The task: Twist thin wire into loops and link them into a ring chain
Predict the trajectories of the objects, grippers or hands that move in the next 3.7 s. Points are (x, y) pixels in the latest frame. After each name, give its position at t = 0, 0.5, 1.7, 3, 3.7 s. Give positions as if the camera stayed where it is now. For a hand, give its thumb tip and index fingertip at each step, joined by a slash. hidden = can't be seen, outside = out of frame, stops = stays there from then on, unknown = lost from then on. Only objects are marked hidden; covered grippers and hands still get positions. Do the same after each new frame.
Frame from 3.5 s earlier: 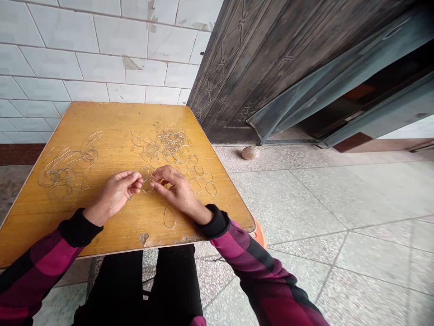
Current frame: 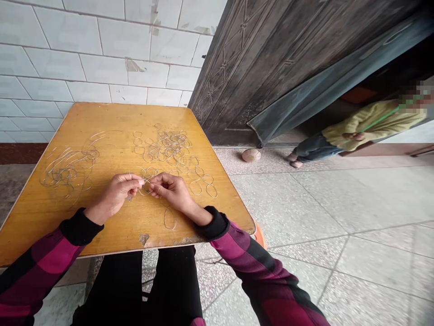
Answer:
thin wire loop: (146, 185) (148, 182) (135, 178) hidden hidden
bunch of wire rings: (187, 177) (187, 177) (187, 177) (187, 177) (175, 180)
left hand: (144, 183)/(142, 185) (141, 181)/(138, 183) (132, 177)/(128, 184) (129, 185)/(131, 176) (152, 202)/(148, 171)
right hand: (149, 186)/(151, 186) (157, 178)/(157, 181) (263, 157)/(271, 151) (169, 229)/(168, 224) (178, 218)/(183, 191)

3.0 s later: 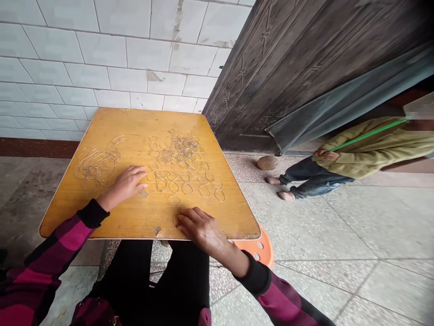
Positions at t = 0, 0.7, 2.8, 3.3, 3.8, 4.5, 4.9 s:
thin wire strand: hidden hidden hidden (106, 171) (103, 169) (113, 153) (120, 142)
bunch of wire rings: (187, 182) (186, 183) (177, 152) stops
left hand: (147, 184)/(148, 176) (164, 200)/(162, 172) (98, 179)/(100, 180) (109, 182)/(111, 186) (100, 164)/(99, 166) unknown
right hand: (179, 224)/(178, 220) (187, 216)/(194, 193) (171, 186)/(166, 178) (168, 190)/(163, 182) (168, 189)/(164, 181) stops

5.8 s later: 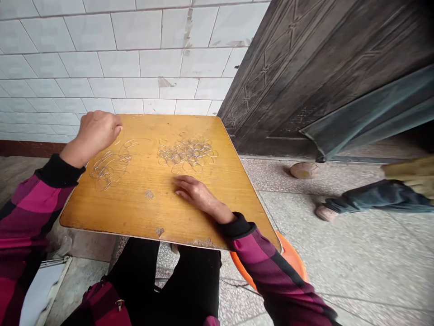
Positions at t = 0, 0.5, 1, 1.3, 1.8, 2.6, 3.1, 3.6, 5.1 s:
thin wire strand: (123, 132) (178, 181) (172, 168) (166, 164) (168, 173) (166, 176) (165, 176) (165, 176) (167, 183)
left hand: (116, 127)/(117, 131) (170, 187)/(178, 187) (165, 178)/(166, 176) (164, 175)/(164, 177) (163, 175)/(165, 178) (163, 177)/(164, 180) (163, 176)/(163, 179) (163, 174)/(164, 176) (163, 176)/(163, 175)
right hand: (177, 191)/(173, 185) (185, 178)/(179, 179) (177, 174)/(175, 176) (171, 173)/(169, 173) (170, 178)/(168, 179) (167, 182)/(166, 183) (168, 179)/(168, 180) (166, 181)/(166, 182) (165, 184)/(159, 176)

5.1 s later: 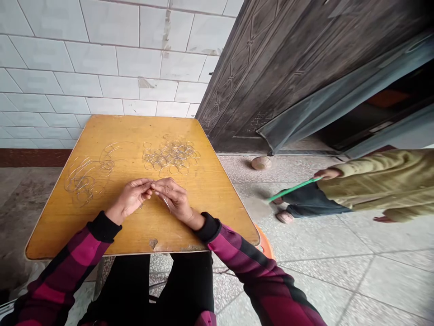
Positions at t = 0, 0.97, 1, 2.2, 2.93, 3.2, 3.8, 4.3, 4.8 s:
thin wire strand: (158, 192) (153, 195) (153, 195) (164, 174) (155, 192) (155, 189) (157, 186) (159, 186) (160, 190)
left hand: (153, 185)/(152, 183) (150, 184)/(145, 184) (150, 184)/(144, 183) (152, 184)/(152, 188) (150, 190)/(151, 198) (151, 191)/(153, 196) (152, 187)/(155, 192) (151, 190)/(154, 197) (152, 193)/(153, 200)
right hand: (157, 193)/(150, 186) (156, 198)/(147, 194) (156, 198)/(147, 194) (165, 182)/(159, 183) (161, 194)/(155, 188) (162, 195)/(156, 192) (160, 193)/(158, 197) (157, 195)/(159, 195) (158, 194)/(162, 189)

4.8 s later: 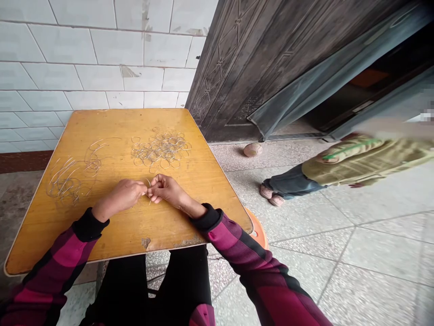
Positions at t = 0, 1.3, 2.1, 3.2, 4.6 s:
thin wire strand: (149, 187) (147, 188) (151, 199) (153, 198) (141, 182)
left hand: (141, 191)/(144, 198) (146, 185)/(145, 191) (150, 195)/(148, 201) (154, 193)/(146, 202) (138, 176)/(136, 182)
right hand: (146, 192)/(152, 186) (151, 179)/(155, 181) (151, 183)/(144, 184) (152, 183)/(148, 183) (144, 184)/(142, 183)

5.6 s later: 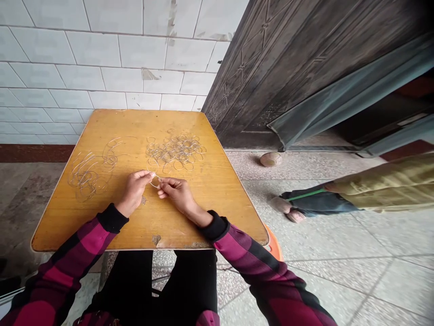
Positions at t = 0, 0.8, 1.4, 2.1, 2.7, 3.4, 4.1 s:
thin wire strand: (155, 181) (153, 177) (159, 177) (168, 183) (154, 182) (157, 181) (164, 184)
left hand: (156, 175)/(154, 179) (153, 173)/(150, 178) (158, 176)/(155, 182) (165, 185)/(164, 192) (157, 174)/(152, 178) (159, 175)/(154, 180) (167, 183)/(164, 190)
right hand: (158, 184)/(156, 183) (156, 188)/(153, 185) (154, 190)/(153, 189) (170, 176)/(165, 173) (158, 189)/(156, 185) (158, 187)/(159, 194) (171, 170)/(170, 174)

